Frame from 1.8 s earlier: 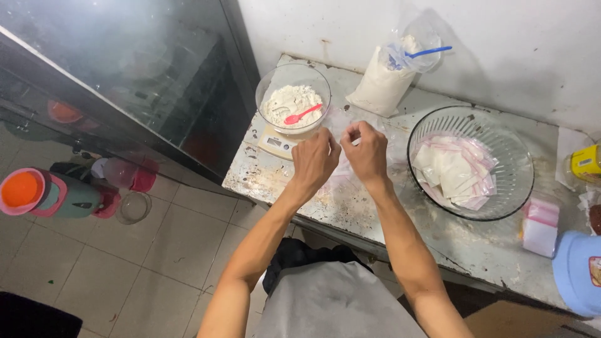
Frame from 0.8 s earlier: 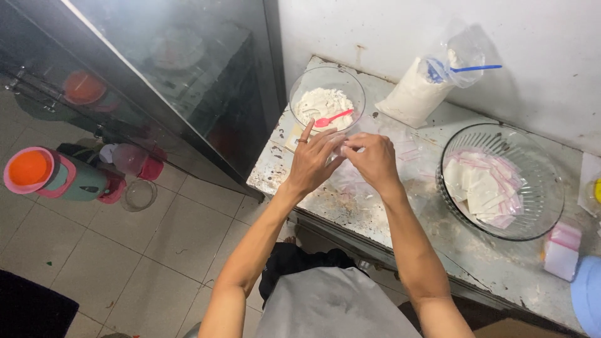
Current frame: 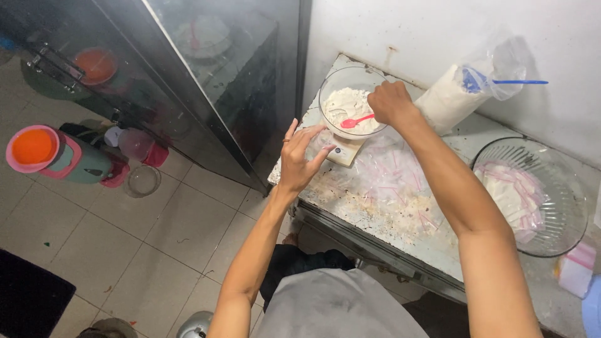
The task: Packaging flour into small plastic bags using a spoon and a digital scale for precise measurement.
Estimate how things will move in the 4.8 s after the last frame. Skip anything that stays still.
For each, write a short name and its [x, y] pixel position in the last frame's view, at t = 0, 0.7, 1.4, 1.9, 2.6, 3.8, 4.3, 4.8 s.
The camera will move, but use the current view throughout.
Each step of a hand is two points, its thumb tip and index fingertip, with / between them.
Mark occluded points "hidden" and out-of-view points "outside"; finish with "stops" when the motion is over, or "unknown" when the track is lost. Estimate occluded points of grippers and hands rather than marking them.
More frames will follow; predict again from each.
pink plastic spoon: [359, 120] [354, 112] [350, 97] [357, 94] [397, 81] [344, 108] [355, 101] [398, 75]
small clear zip bag: [322, 141] [328, 136] [322, 131] [323, 117] [372, 95] [310, 100] [323, 99] [360, 91]
left hand: [334, 146]/[325, 127] [341, 143]/[332, 124] [335, 137]/[326, 119] [337, 122]/[325, 102] [386, 98]/[375, 76] [324, 102]/[310, 82] [337, 103]/[324, 83] [375, 95]/[362, 72]
right hand: [382, 107]/[382, 108] [371, 108]/[373, 108] [360, 94]/[355, 93] [376, 86]/[372, 90] [419, 74]/[413, 73] [357, 100]/[357, 102] [373, 95]/[373, 101] [425, 65]/[421, 73]

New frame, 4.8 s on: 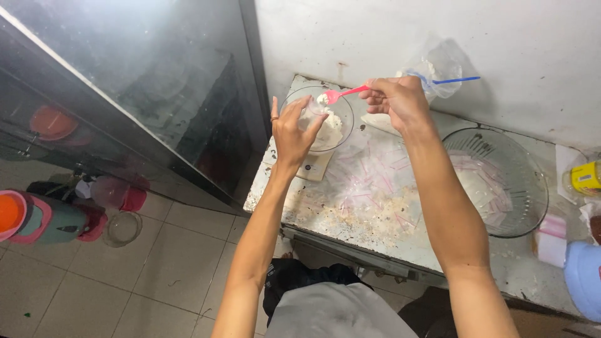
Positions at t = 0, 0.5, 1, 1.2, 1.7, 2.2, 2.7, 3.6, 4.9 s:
pink plastic spoon: [347, 92] [327, 104] [336, 126] stops
small clear zip bag: [314, 113] [312, 117] [295, 125] [306, 125] [395, 133] [435, 159] [484, 188] [483, 189] [429, 132]
left hand: [328, 114]/[312, 95] [326, 116]/[311, 98] [312, 124]/[293, 106] [324, 126]/[305, 107] [399, 138]/[392, 114] [430, 150]/[432, 144] [476, 177]/[484, 177] [487, 180]/[484, 178] [427, 146]/[438, 144]
right hand: [367, 81]/[366, 88] [344, 102]/[337, 101] [350, 125]/[351, 125] [351, 117]/[359, 108] [399, 140]/[404, 126] [456, 153]/[452, 153] [498, 187]/[502, 183] [495, 183]/[494, 186] [417, 146]/[423, 154]

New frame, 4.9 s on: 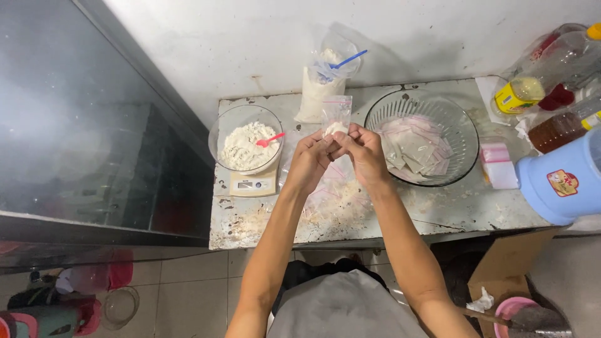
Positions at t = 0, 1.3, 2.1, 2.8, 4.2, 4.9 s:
small clear zip bag: [336, 118] [349, 127] [353, 120] [352, 121] [363, 118] [362, 118]
left hand: [334, 133]/[344, 128] [342, 137]/[352, 134] [345, 134]/[346, 133] [345, 138]/[346, 136] [377, 123]/[378, 124] [360, 123]/[367, 124]
right hand: [335, 133]/[344, 138] [341, 118]/[340, 122] [353, 120]/[354, 115] [358, 115]/[361, 108] [375, 133]/[370, 134] [372, 135]/[367, 138]

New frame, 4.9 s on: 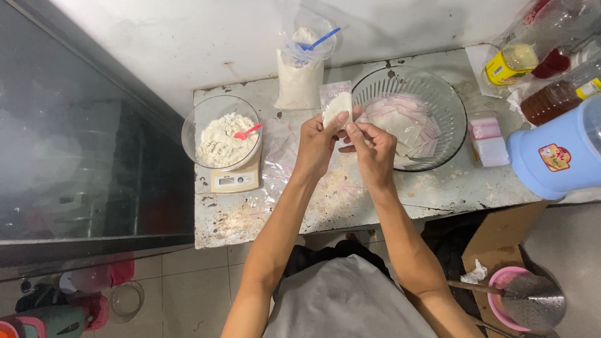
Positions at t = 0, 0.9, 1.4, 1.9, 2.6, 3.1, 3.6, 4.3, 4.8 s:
small clear zip bag: [336, 106] [337, 113] [338, 111] [341, 116] [346, 121] [358, 120] [358, 121] [346, 122] [329, 141]
left hand: [335, 111]/[343, 111] [332, 116]/[336, 114] [349, 118]/[350, 110] [339, 114]/[338, 106] [342, 113]/[342, 108] [356, 114]/[358, 109] [363, 109]/[365, 101] [345, 110]/[349, 106] [323, 127]/[328, 124]
right hand: [347, 125]/[342, 128] [348, 132]/[344, 136] [351, 132]/[345, 134] [353, 135]/[349, 138] [358, 139]/[353, 142] [357, 117]/[358, 113] [368, 108]/[366, 105] [331, 134]/[332, 138] [311, 163]/[312, 165]

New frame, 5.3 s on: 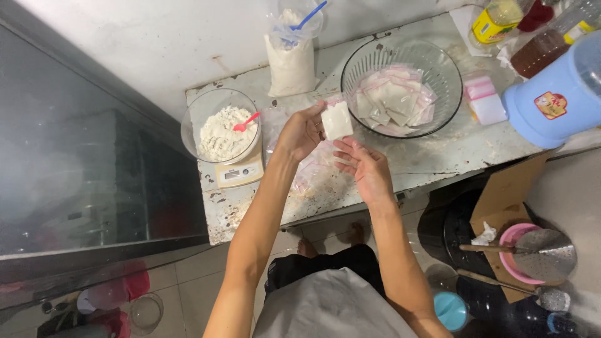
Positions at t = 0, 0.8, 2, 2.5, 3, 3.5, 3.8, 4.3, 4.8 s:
small clear zip bag: [336, 118] [381, 91] hidden hidden hidden hidden hidden hidden hidden
small clear zip bag: hidden hidden hidden hidden [322, 139] [303, 145] [306, 142] [303, 136] [262, 137]
left hand: [320, 107]/[328, 108] [370, 77]/[377, 77] [300, 144]/[302, 139] [278, 179]/[280, 173] [282, 159]/[285, 151] [298, 136]/[295, 130] [297, 132]/[301, 129] [294, 139]/[290, 140] [273, 142]/[246, 123]
right hand: [355, 142]/[343, 139] [410, 109]/[394, 111] [346, 161]/[339, 157] [326, 147]/[326, 142] [316, 135]/[317, 132] [302, 140]/[299, 138] [303, 137]/[304, 135] [296, 119]/[300, 120] [266, 132]/[268, 129]

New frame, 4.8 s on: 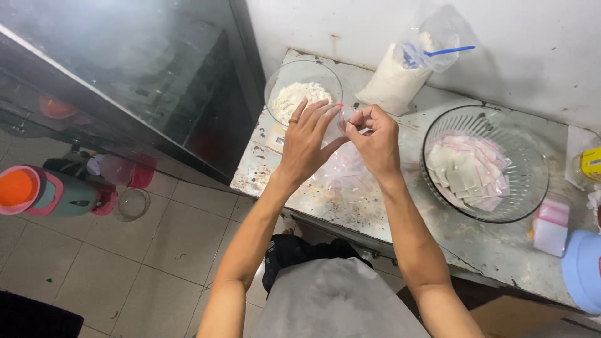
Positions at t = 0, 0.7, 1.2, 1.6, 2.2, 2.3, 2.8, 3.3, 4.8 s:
pink plastic spoon: hidden hidden [320, 107] [309, 102] [314, 89] [318, 81] [306, 86] [319, 107] [330, 77]
small clear zip bag: [344, 126] [288, 110] [264, 92] [257, 91] [269, 91] [275, 91] [291, 93] [256, 82] [285, 96]
left hand: [349, 136]/[342, 106] [299, 110]/[288, 98] [276, 95]/[260, 83] [270, 93]/[253, 80] [280, 95]/[264, 81] [286, 94]/[270, 80] [304, 95]/[291, 82] [267, 83]/[251, 72] [301, 97]/[288, 84]
right hand: [350, 124]/[353, 123] [296, 110]/[287, 111] [331, 106]/[331, 110] [313, 102]/[314, 104] [314, 91]/[309, 86] [322, 85]/[318, 75] [312, 84]/[306, 86] [324, 105]/[320, 108] [334, 77]/[336, 81]

